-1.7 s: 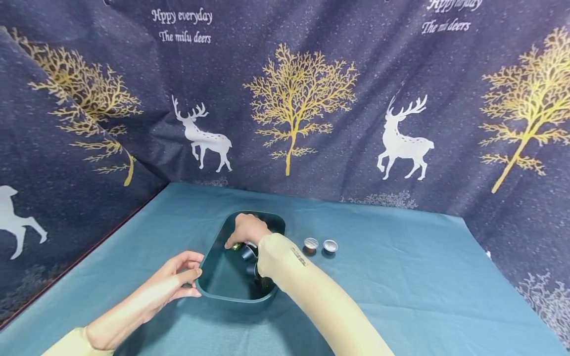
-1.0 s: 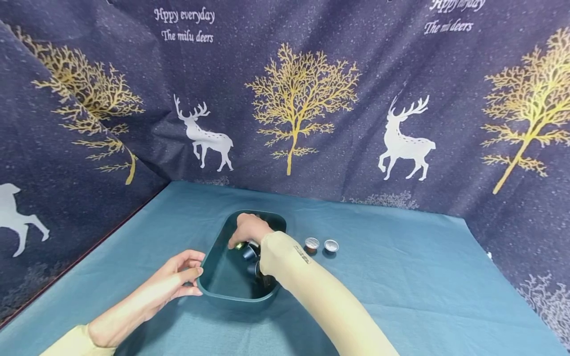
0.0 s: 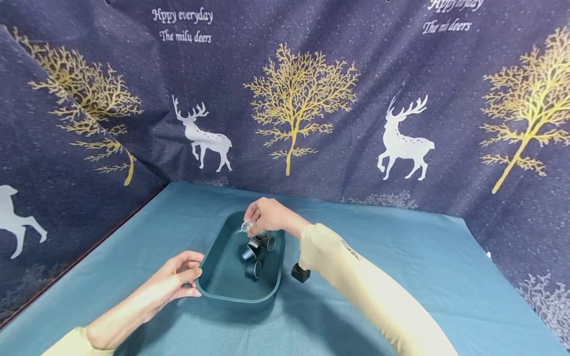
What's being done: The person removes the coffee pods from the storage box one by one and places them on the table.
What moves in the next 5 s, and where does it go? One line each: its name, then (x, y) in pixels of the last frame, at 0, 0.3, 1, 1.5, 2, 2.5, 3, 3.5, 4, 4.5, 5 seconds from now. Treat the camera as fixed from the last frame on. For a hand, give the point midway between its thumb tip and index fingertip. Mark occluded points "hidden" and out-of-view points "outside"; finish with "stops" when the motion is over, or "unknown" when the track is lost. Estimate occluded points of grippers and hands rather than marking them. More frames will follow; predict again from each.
green coffee pod with foil lid: (248, 226) (255, 227) (279, 233) (293, 235) (308, 238) (328, 240) (344, 243) (351, 244) (350, 250) stops
right hand: (245, 229) (252, 230) (276, 236) (289, 238) (305, 242) (326, 242) (341, 244) (348, 246) (348, 252) stops

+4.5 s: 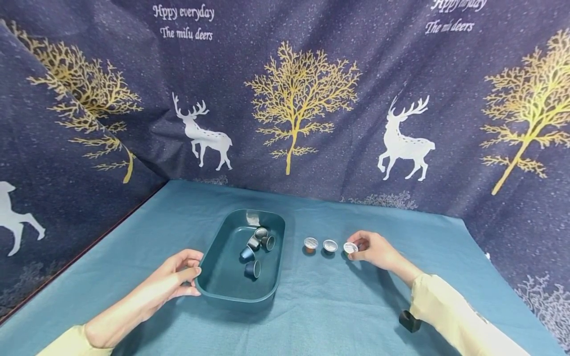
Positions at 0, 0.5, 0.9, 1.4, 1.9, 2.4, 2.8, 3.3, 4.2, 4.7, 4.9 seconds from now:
right hand: (348, 252) (347, 252) (349, 250) (351, 250) (347, 241) (342, 231) (329, 223) (311, 218) (276, 217) (259, 220) (253, 224)

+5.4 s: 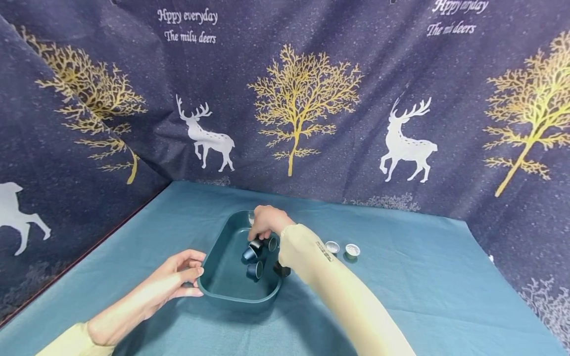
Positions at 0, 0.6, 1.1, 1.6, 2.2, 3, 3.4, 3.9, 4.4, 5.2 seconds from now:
black coffee pod with foil lid: (256, 244) (255, 245) (256, 247) (258, 245) (249, 235) (261, 225) (280, 223) (298, 230) (318, 235) (345, 242)
right hand: (252, 238) (249, 242) (247, 246) (251, 249) (250, 238) (260, 232) (277, 229) (296, 234) (317, 239) (344, 247)

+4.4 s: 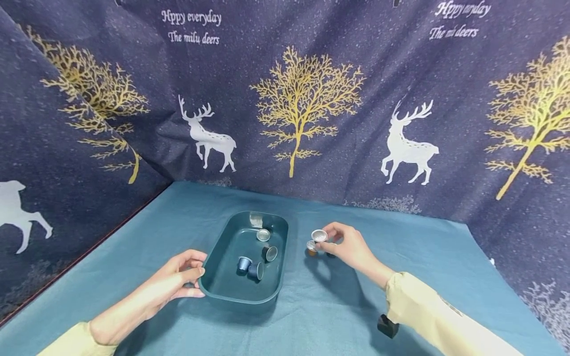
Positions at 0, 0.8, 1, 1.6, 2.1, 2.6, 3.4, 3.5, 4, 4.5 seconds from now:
black coffee pod with foil lid: (319, 236) (346, 244) (354, 245) (368, 249) (373, 253) (373, 256) stops
right hand: (318, 241) (345, 248) (352, 250) (366, 254) (371, 258) stops

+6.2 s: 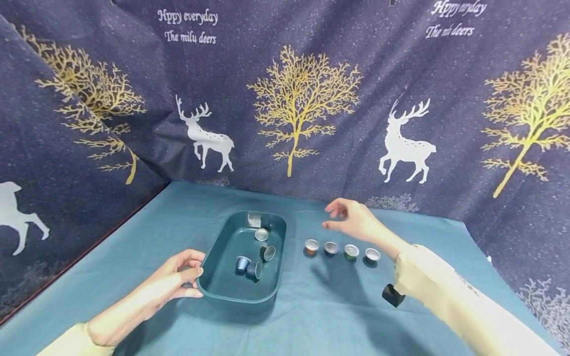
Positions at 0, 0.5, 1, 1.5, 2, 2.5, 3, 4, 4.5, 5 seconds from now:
metallic coffee pod with foil lid: (261, 234) (261, 234) (261, 234) (261, 234) (261, 234) (261, 234) (261, 234) (249, 236) (251, 234) (279, 223)
right hand: (324, 219) (297, 215) (268, 215) (248, 226) (248, 229) (251, 222) (255, 228) (246, 236) (249, 230) (276, 220)

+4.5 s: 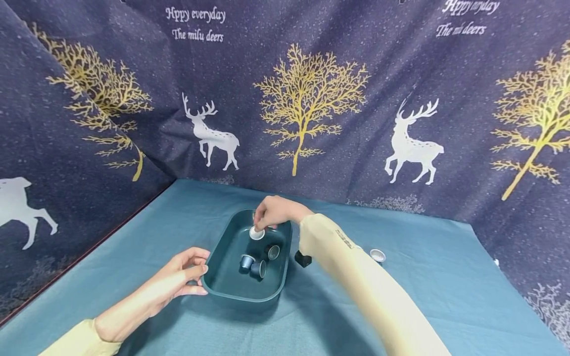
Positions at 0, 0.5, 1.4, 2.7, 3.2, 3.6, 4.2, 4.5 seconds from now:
metallic coffee pod with foil lid: (256, 233) (284, 223) (317, 248) (317, 260) stops
right hand: (254, 229) (281, 219) (318, 246) (319, 262) (318, 262) (316, 262) (320, 265) (322, 261)

